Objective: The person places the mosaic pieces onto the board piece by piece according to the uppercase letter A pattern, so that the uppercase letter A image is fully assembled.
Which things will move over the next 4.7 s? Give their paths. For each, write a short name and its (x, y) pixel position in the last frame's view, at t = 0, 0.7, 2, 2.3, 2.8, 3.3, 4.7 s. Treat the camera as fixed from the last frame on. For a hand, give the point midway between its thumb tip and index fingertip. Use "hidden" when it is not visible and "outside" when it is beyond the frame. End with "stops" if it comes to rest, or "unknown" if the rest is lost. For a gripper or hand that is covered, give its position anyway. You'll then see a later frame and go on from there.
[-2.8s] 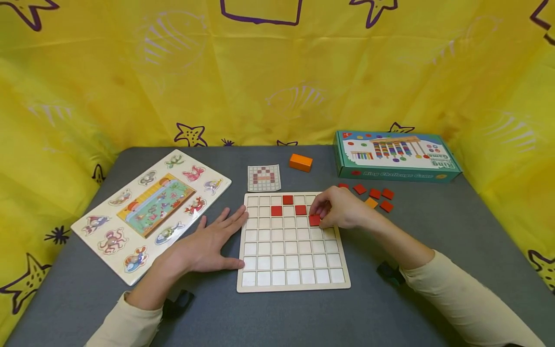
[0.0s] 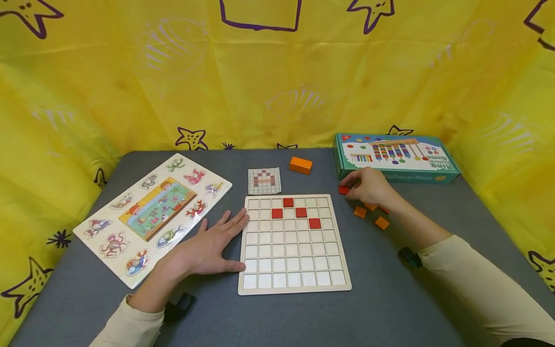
red square mosaic tile: (343, 190) (341, 192) (324, 196) (317, 199) (302, 207) (288, 216) (265, 225)
right hand: (342, 192) (340, 195) (322, 198) (314, 201) (301, 209) (287, 218) (264, 228)

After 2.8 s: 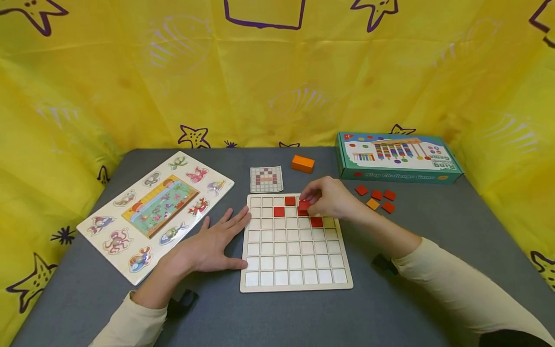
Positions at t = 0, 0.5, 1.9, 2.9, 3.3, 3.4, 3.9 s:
red square mosaic tile: (304, 205) (290, 214) (267, 223) stops
right hand: (303, 208) (288, 216) (266, 226) (265, 225) (275, 215) (280, 213) (306, 207)

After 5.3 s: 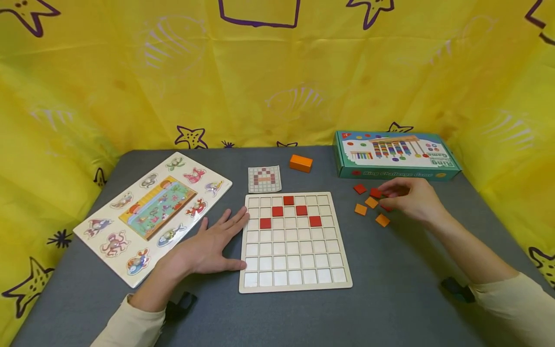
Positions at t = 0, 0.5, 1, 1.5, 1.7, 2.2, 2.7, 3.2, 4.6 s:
red square mosaic tile: (385, 205) (386, 205) (387, 205) (387, 204) (388, 205) (389, 206) (383, 204) (372, 206) (329, 225)
right hand: (377, 198) (387, 205) (385, 207) (386, 207) (387, 207) (390, 207) (382, 206) (370, 208) (328, 229)

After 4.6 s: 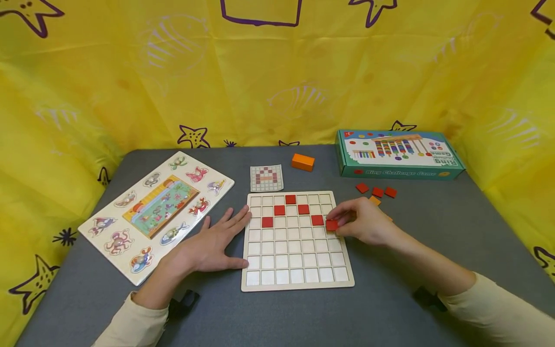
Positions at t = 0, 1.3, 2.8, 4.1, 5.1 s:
red square mosaic tile: (331, 225) (319, 233) stops
right hand: (330, 228) (320, 236) (322, 228) (359, 191) (358, 191)

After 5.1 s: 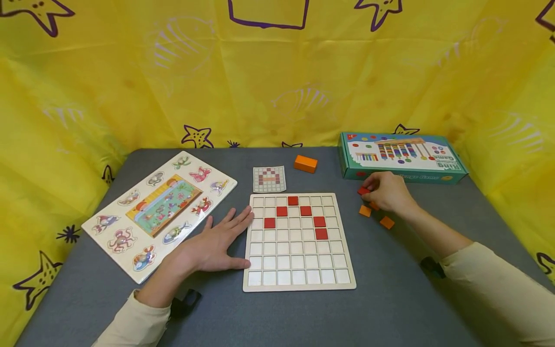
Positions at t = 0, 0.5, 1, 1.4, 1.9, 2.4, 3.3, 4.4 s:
red square mosaic tile: (363, 191) (361, 192) (353, 194) (346, 196) (337, 200) (325, 204) (299, 219) (271, 234)
right hand: (361, 194) (360, 193) (352, 196) (344, 198) (334, 202) (322, 208) (295, 223) (269, 239)

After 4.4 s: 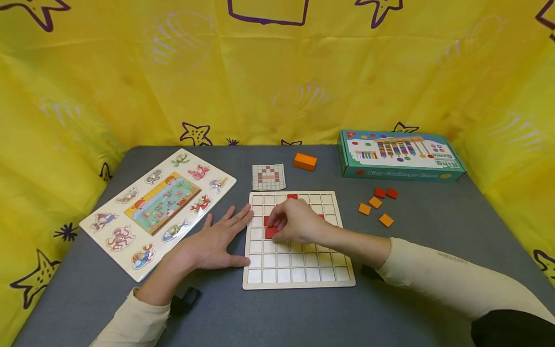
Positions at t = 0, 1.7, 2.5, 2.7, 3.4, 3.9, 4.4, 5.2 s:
right hand: (269, 237) (280, 222) (307, 210) (314, 206) (339, 192) (355, 182) (373, 179) (390, 189)

